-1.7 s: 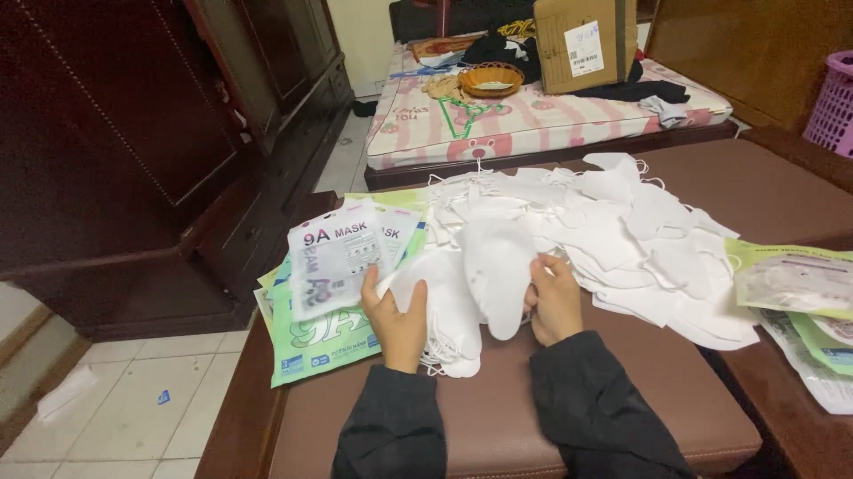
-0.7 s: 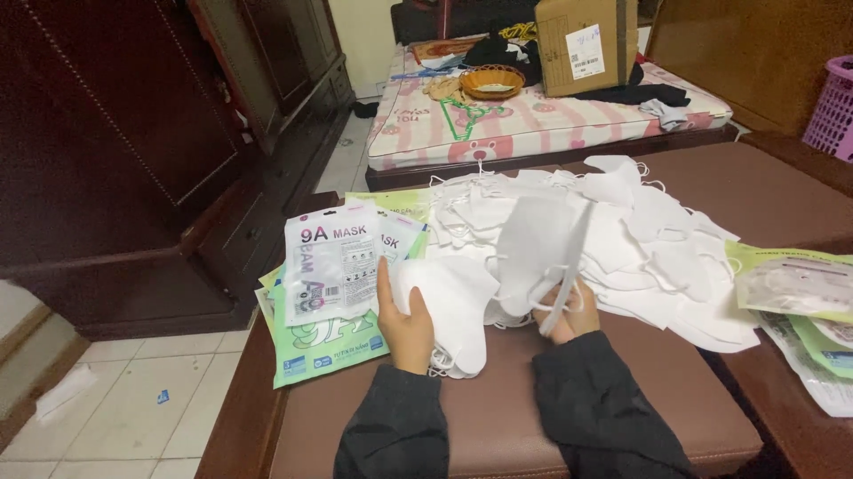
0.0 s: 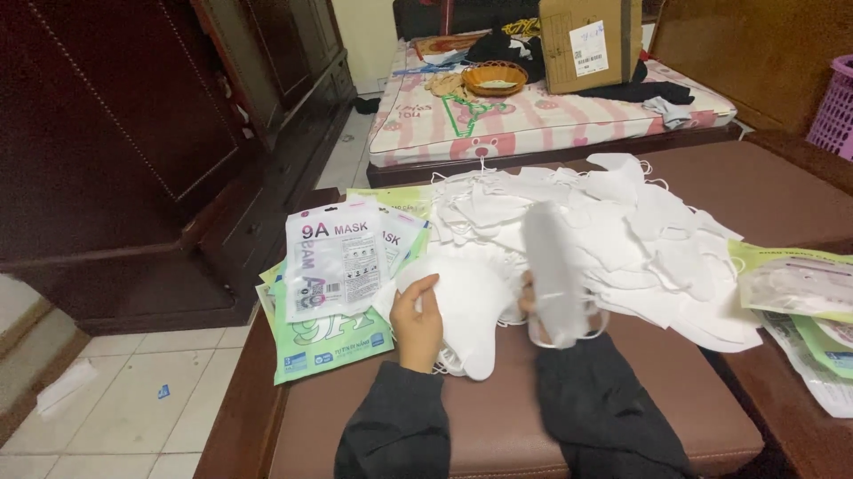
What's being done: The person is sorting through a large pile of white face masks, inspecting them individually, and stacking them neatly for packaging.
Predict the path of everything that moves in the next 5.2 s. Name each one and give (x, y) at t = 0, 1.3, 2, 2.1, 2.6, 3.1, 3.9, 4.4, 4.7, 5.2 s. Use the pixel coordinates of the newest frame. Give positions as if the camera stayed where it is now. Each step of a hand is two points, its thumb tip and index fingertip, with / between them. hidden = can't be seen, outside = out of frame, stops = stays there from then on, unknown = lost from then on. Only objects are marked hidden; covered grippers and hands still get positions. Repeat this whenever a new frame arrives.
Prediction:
stack of white face masks: (453, 306) (452, 317) (388, 305) (390, 304) (393, 308) (405, 306) (427, 297) (433, 296) (436, 298) (390, 285)
white face mask: (553, 273) (466, 306) hidden hidden hidden hidden hidden hidden hidden hidden
white face mask: hidden hidden (442, 309) (442, 309) (442, 307) (474, 275) (480, 268) (509, 253) (455, 273) hidden
left hand: (428, 289)/(437, 274) (439, 284)/(425, 270) (368, 286)/(365, 277) (369, 286)/(367, 276) (372, 287)/(370, 277) (378, 286)/(374, 276) (395, 274)/(402, 271) (395, 283)/(400, 282) (398, 279)/(406, 279) (352, 286)/(353, 288)
right hand: (522, 271)/(518, 267) (502, 280)/(501, 277) (461, 306)/(478, 282) (456, 305)/(477, 279) (451, 303)/(473, 283) (503, 281)/(509, 275) (513, 259)/(519, 272) (523, 261)/(534, 270) (498, 277)/(498, 276) (469, 300)/(476, 283)

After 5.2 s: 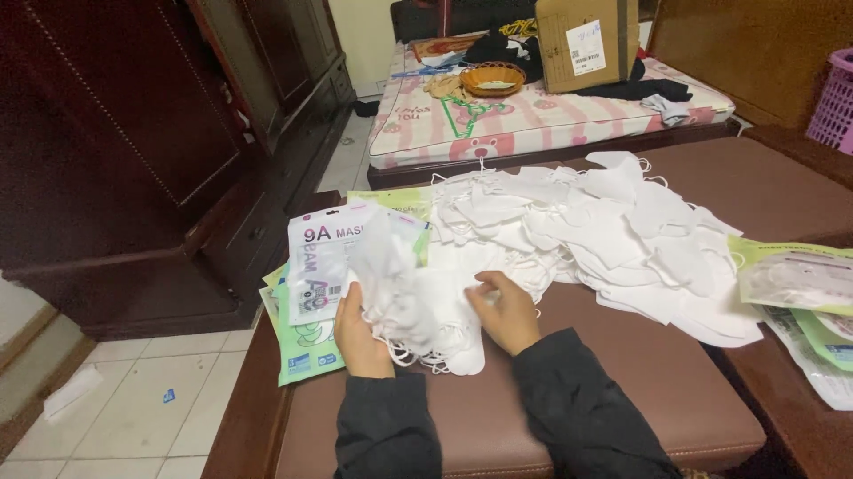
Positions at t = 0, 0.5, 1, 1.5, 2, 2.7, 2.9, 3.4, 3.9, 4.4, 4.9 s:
stack of white face masks: (391, 282) (396, 278) (405, 279) (433, 293) (405, 278) (409, 276) (410, 276) (427, 295) (411, 279) (409, 278) (428, 291)
white face mask: (450, 306) (455, 296) (496, 247) (447, 272) hidden hidden hidden hidden hidden hidden hidden
white face mask: hidden hidden hidden hidden hidden hidden hidden hidden hidden (469, 294) (457, 265)
left hand: (352, 284)/(353, 285) (359, 281)/(362, 287) (380, 281)/(347, 264) (419, 279)/(411, 273) (365, 279)/(367, 279) (368, 278)/(371, 279) (369, 278)/(370, 278) (397, 277)/(397, 277) (375, 278)/(377, 277) (374, 279)/(376, 278) (392, 276)/(393, 277)
right hand: (470, 297)/(477, 279) (460, 307)/(470, 294) (534, 260)/(531, 256) (485, 278)/(484, 275) (480, 304)/(492, 287) (484, 299)/(490, 292) (494, 286)/(498, 282) (506, 267)/(505, 265) (495, 279)/(500, 272) (487, 300)/(489, 295) (495, 272)/(497, 274)

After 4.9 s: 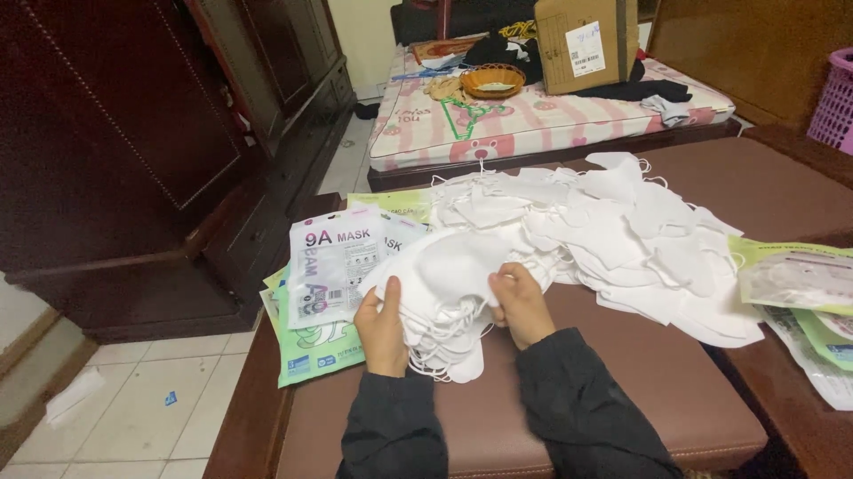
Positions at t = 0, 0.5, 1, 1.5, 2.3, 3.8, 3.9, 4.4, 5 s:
stack of white face masks: (426, 293) (412, 279) (397, 276) (421, 289) (419, 291) (421, 294) (416, 292) (403, 281) (416, 281)
white face mask: hidden hidden (467, 285) (507, 249) (438, 278) (450, 278) (443, 276) hidden hidden
white face mask: hidden hidden hidden hidden hidden hidden hidden (459, 330) (489, 307)
left hand: (390, 278)/(392, 279) (381, 282)/(378, 278) (365, 282)/(360, 278) (401, 283)/(397, 280) (398, 280)/(402, 279) (433, 289)/(431, 274) (420, 288)/(420, 274) (375, 286)/(372, 275) (386, 286)/(384, 275)
right hand: (494, 273)/(495, 275) (481, 291)/(486, 282) (484, 296)/(490, 293) (533, 255)/(539, 261) (471, 291)/(480, 290) (466, 295)/(468, 296) (476, 283)/(475, 290) (478, 321)/(488, 294) (508, 290)/(513, 276)

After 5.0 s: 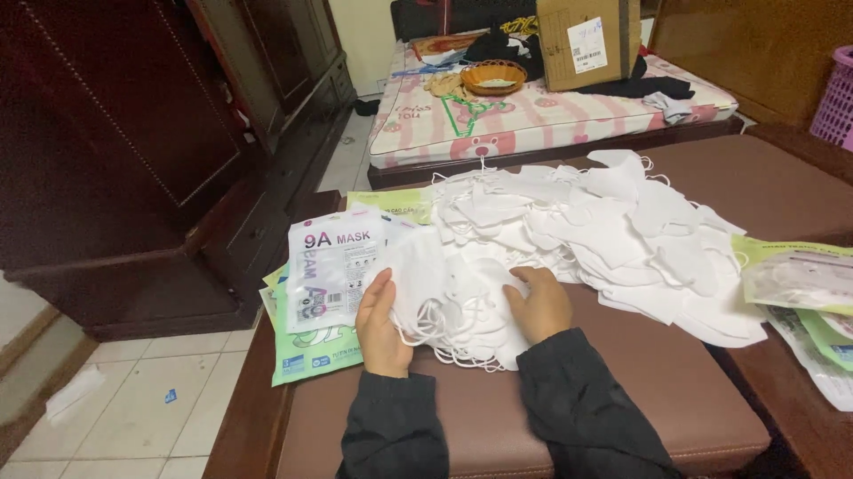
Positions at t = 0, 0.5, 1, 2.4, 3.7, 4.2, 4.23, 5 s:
stack of white face masks: (417, 279) (425, 283) (425, 282) (438, 294) (422, 281) (426, 283) (426, 283) (447, 299)
white face mask: (490, 306) (499, 296) (509, 292) (445, 294) hidden hidden hidden hidden
white face mask: hidden hidden hidden (506, 297) (497, 278) (534, 264) (542, 261) (466, 290)
left hand: (388, 284)/(386, 273) (392, 287)/(391, 275) (393, 286)/(392, 274) (410, 284)/(406, 280) (395, 282)/(388, 279) (399, 283)/(389, 279) (400, 283)/(390, 279) (435, 285)/(426, 283)
right hand: (509, 289)/(515, 275) (519, 299)/(531, 284) (533, 272)/(535, 270) (524, 281)/(532, 270) (502, 291)/(523, 267) (576, 257)/(583, 253) (578, 257)/(584, 254) (511, 268)/(508, 265)

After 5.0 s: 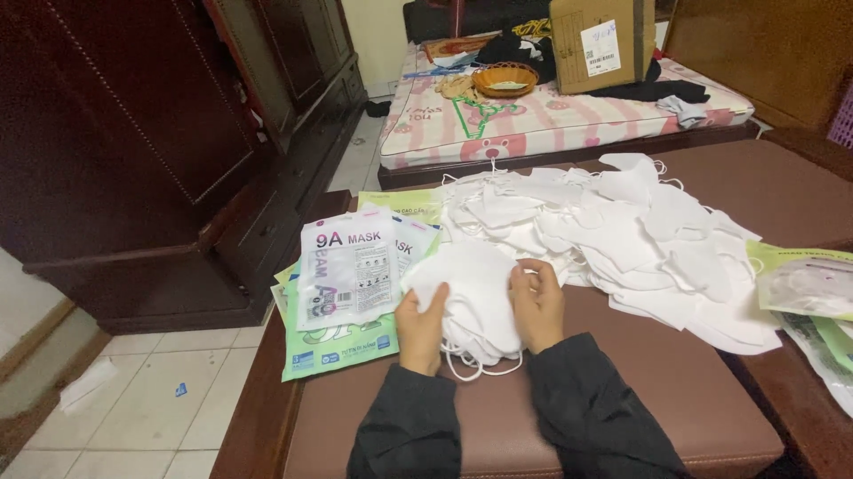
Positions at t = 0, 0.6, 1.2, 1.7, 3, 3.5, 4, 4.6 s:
stack of white face masks: (456, 299) (424, 281) (425, 282) (441, 292) hidden hidden (425, 287) (426, 286)
white face mask: hidden (486, 302) (496, 277) (459, 265) hidden hidden hidden hidden
white face mask: hidden hidden hidden hidden (500, 250) (485, 271) hidden hidden
left hand: (444, 285)/(434, 283) (396, 281)/(385, 278) (399, 280)/(388, 279) (415, 278)/(406, 273) unknown
right hand: (521, 269)/(518, 266) (492, 302)/(496, 295) (513, 284)/(516, 283) (495, 281)/(495, 281) (525, 264)/(529, 264) (518, 282)/(517, 276) (507, 288)/(510, 286) (499, 300)/(505, 290)

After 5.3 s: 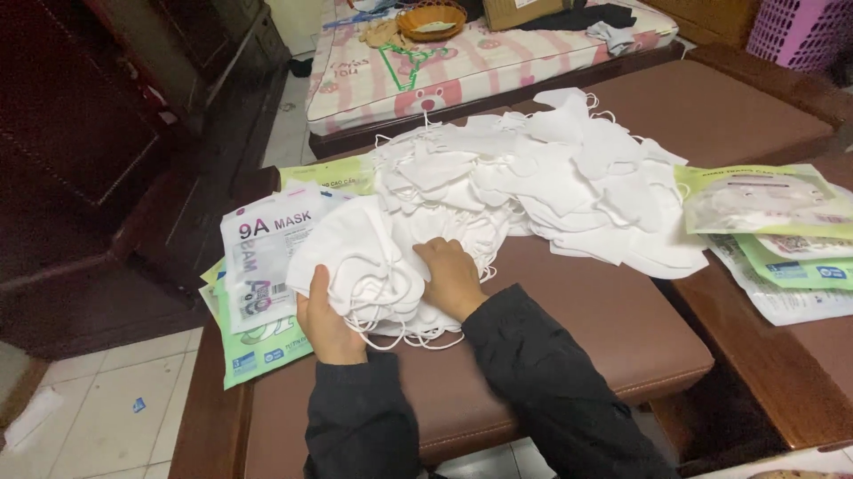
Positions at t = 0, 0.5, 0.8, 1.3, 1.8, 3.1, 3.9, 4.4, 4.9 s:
stack of white face masks: (355, 261) (350, 262) (360, 263) (406, 276) (401, 271) (404, 272) (403, 276) (382, 263) (329, 257)
white face mask: (424, 273) (434, 268) (454, 245) (418, 261) (409, 258) (426, 258) (419, 265) hidden hidden
left hand: (316, 263)/(315, 259) (313, 262)/(309, 256) (330, 263)/(317, 258) (367, 264)/(374, 254) (367, 259)/(364, 252) (361, 260)/(361, 251) (379, 259)/(357, 245) (345, 260)/(350, 253) (295, 274)/(312, 253)
right hand: (411, 273)/(417, 245) (455, 234)/(456, 230) (494, 208)/(493, 208) (465, 229)/(464, 221) (442, 239)/(456, 223) (462, 227)/(465, 228) (446, 229)/(448, 234) (455, 224)/(453, 220) (419, 293)/(429, 254)

